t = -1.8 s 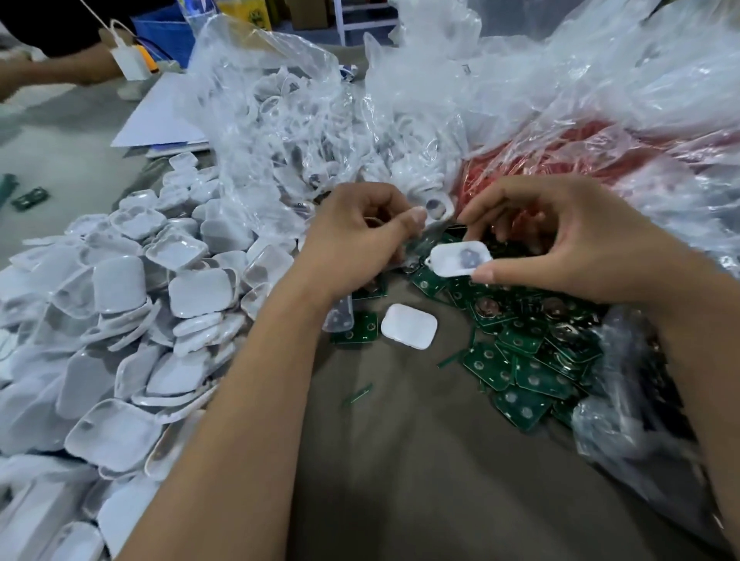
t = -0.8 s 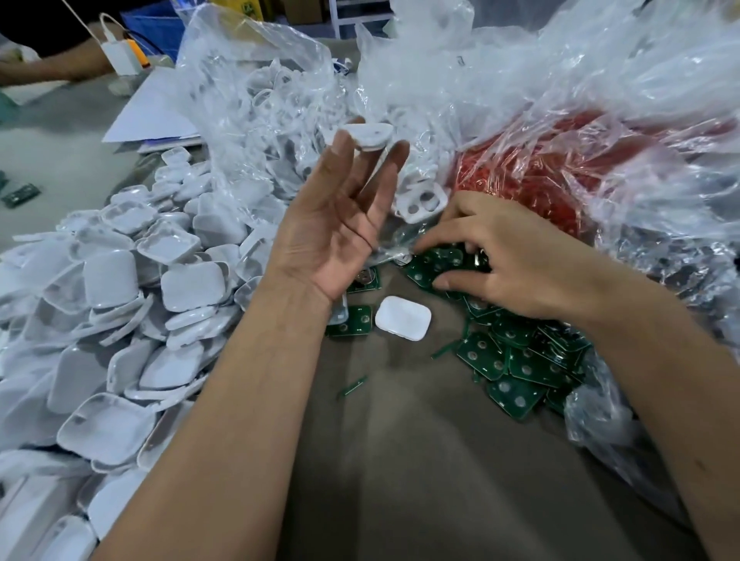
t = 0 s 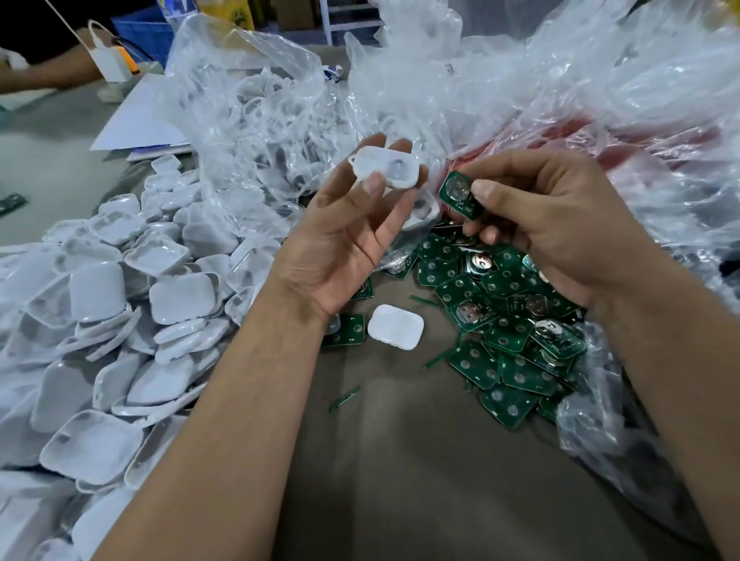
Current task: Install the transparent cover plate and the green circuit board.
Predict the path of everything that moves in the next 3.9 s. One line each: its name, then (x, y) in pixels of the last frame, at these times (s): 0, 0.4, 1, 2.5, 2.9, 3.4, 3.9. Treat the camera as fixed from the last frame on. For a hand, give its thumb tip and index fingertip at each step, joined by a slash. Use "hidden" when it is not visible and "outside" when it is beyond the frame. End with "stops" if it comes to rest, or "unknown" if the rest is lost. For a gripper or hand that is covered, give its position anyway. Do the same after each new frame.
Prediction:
white front shell with loop: (386, 167) (403, 176) (433, 191) (445, 204) (442, 206) (444, 204) (444, 193)
green circuit board: (461, 194) (490, 153) (490, 151) (457, 191) (453, 194) (453, 200) (453, 194)
left hand: (384, 184)/(391, 148) (413, 213)/(409, 156) (445, 234)/(435, 170) (466, 234)/(442, 191) (465, 236)/(444, 193) (468, 235)/(443, 194) (462, 225)/(457, 178)
right hand: (473, 193)/(462, 180) (498, 164)/(499, 140) (506, 150)/(503, 126) (470, 175)/(479, 177) (467, 174)/(478, 179) (454, 184)/(472, 186) (458, 184)/(460, 174)

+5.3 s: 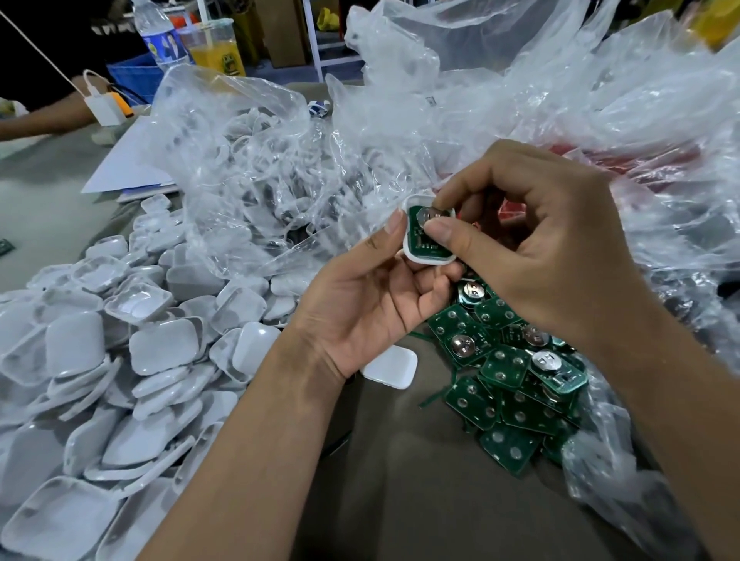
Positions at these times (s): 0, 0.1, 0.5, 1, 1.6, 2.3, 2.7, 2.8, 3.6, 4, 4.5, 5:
white front shell with loop: (429, 230) (428, 232) (426, 237) (426, 237) (428, 233) (428, 232) (436, 231) (437, 228) (412, 226) (413, 229) (413, 232) (418, 214)
green circuit board: (429, 231) (428, 233) (426, 238) (428, 239) (429, 236) (427, 235) (436, 234) (438, 230) (417, 226) (418, 229) (416, 232) (420, 215)
left hand: (413, 220)/(450, 228) (412, 221)/(449, 229) (420, 230)/(450, 228) (422, 232)/(448, 230) (425, 233)/(454, 226) (418, 228)/(458, 224) (428, 232)/(464, 215) (430, 235)/(461, 208) (421, 263)/(413, 200) (424, 260)/(422, 203) (430, 265)/(424, 206) (417, 227)/(427, 191)
right hand: (434, 224)/(446, 214) (434, 223)/(447, 214) (431, 230)/(436, 215) (433, 231)/(438, 219) (429, 233)/(437, 215) (422, 231)/(466, 188) (430, 225)/(469, 194) (450, 194)/(472, 183) (426, 225)/(429, 210) (426, 232)/(434, 219) (422, 236)/(430, 229) (484, 168)/(487, 196)

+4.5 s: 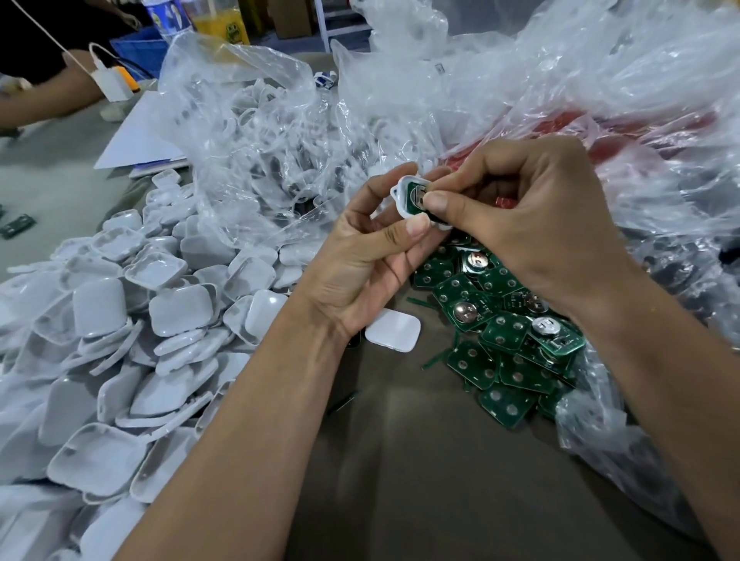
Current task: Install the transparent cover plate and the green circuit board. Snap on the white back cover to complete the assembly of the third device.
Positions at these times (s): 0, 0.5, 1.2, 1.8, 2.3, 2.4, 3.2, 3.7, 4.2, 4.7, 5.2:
white front shell with loop: (416, 199) (421, 181) (400, 170) (394, 171) (380, 170) (383, 174) (396, 179) (338, 151) (355, 162) (382, 176) (414, 190)
green circuit board: (420, 199) (424, 182) (403, 171) (395, 172) (380, 168) (383, 173) (396, 177) (338, 150) (359, 162) (385, 176) (417, 189)
white back cover: (393, 330) (393, 330) (393, 330) (393, 330) (393, 330) (393, 330) (393, 330) (393, 330) (393, 278) (486, 127) (456, 143)
left hand: (433, 231)/(427, 173) (420, 193)/(431, 158) (401, 177)/(419, 143) (395, 175)/(420, 147) (370, 163)/(420, 161) (369, 162)/(424, 158) (364, 172)/(412, 176) (333, 156)/(362, 138) (378, 185)/(369, 144) (406, 214)/(391, 152) (429, 227)/(413, 171)
right hand: (426, 203)/(433, 196) (488, 133)/(490, 161) (441, 173)/(427, 182) (433, 183)/(416, 177) (429, 183)/(410, 140) (418, 192)/(398, 149) (417, 186)/(404, 156) (373, 300)/(385, 267) (412, 304)/(391, 270) (490, 146)/(482, 107) (454, 166)/(461, 117)

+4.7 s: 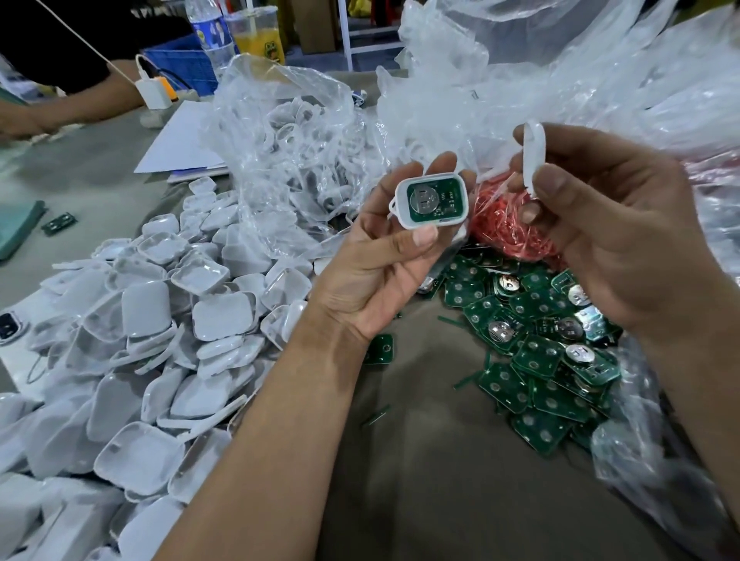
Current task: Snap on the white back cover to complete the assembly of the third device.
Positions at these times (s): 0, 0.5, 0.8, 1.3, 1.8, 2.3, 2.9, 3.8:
white front shell with loop: (431, 200) (457, 213) (454, 215) (462, 219) (454, 220) (457, 217) (457, 219) (458, 224)
green circuit board: (435, 200) (460, 213) (456, 215) hidden hidden hidden hidden hidden
white back cover: (533, 158) (502, 172) (477, 204) (471, 210) (460, 213) (464, 212) (471, 209) (461, 217)
left hand: (455, 238)/(440, 177) (470, 250)/(456, 196) (470, 243)/(459, 201) (474, 245)/(464, 202) (471, 245)/(466, 202) (473, 242)/(465, 205) (471, 244)/(463, 203) (474, 247)/(465, 214)
right hand: (540, 177)/(530, 139) (501, 194)/(508, 147) (488, 214)/(485, 181) (481, 217)/(475, 190) (476, 224)/(468, 207) (482, 224)/(466, 199) (491, 217)/(469, 194) (478, 225)/(459, 202)

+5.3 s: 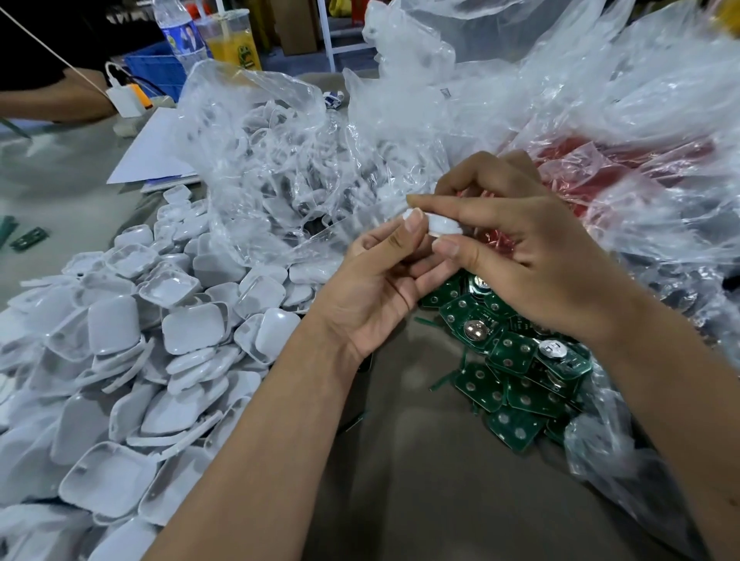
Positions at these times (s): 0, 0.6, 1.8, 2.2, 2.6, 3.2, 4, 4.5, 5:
white front shell with loop: (435, 228) (438, 225) (449, 223) (453, 206) (468, 218) (454, 212) (453, 226) (447, 258) (444, 267)
white back cover: (439, 222) (440, 219) hidden hidden hidden (460, 206) hidden hidden hidden
left hand: (426, 218)/(447, 224) (429, 222)/(434, 219) (421, 215)/(421, 225) (431, 219)/(444, 215) (450, 243)/(451, 228) (436, 219)/(436, 209) (432, 231)/(431, 227) (433, 237)/(440, 249) (434, 245)/(433, 263)
right hand: (435, 240)/(417, 198) (442, 213)/(433, 198) (461, 196)/(454, 191) (480, 186)/(458, 191) (476, 185)/(464, 196) (452, 215)/(454, 195) (466, 206)/(463, 209) (452, 233)/(447, 234) (447, 238)/(445, 242)

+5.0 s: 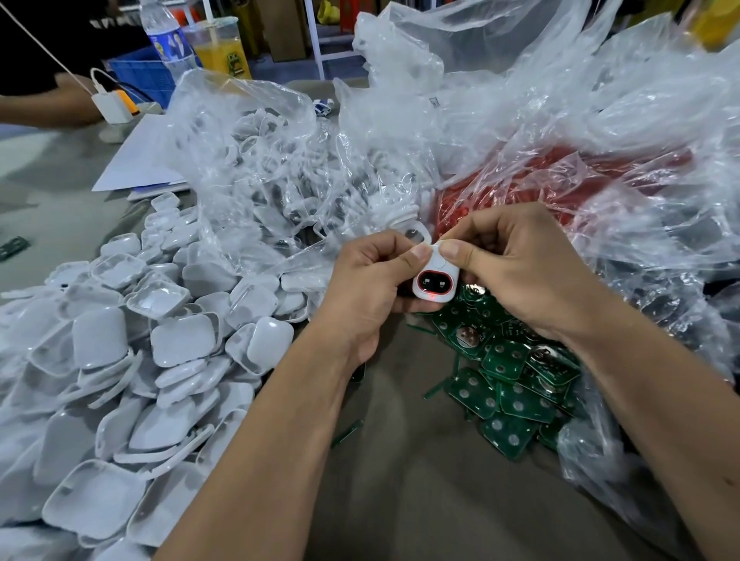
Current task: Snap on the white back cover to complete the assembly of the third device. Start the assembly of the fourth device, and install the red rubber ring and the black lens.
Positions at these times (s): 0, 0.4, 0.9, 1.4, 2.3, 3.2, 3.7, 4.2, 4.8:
white front shell with loop: (436, 274) (432, 262) (504, 159) (483, 46) hidden hidden hidden hidden hidden
white plastic shell: hidden hidden hidden hidden hidden hidden (440, 222) (565, 225) (579, 238)
left hand: (426, 252)/(425, 271) (417, 239)/(420, 258) (484, 124)/(485, 164) (455, 107)/(443, 97) (288, 153)/(297, 166) (262, 189)/(266, 193) (404, 143)/(401, 198) (538, 235)/(567, 217) (563, 243)/(579, 221)
right hand: (439, 245)/(437, 250) (441, 226)/(434, 244) (512, 109)/(498, 137) (496, 41)/(480, 44) (353, 139)/(333, 145) (270, 361)/(252, 303) (415, 233)/(429, 218) (733, 376)/outside (714, 320)/(710, 333)

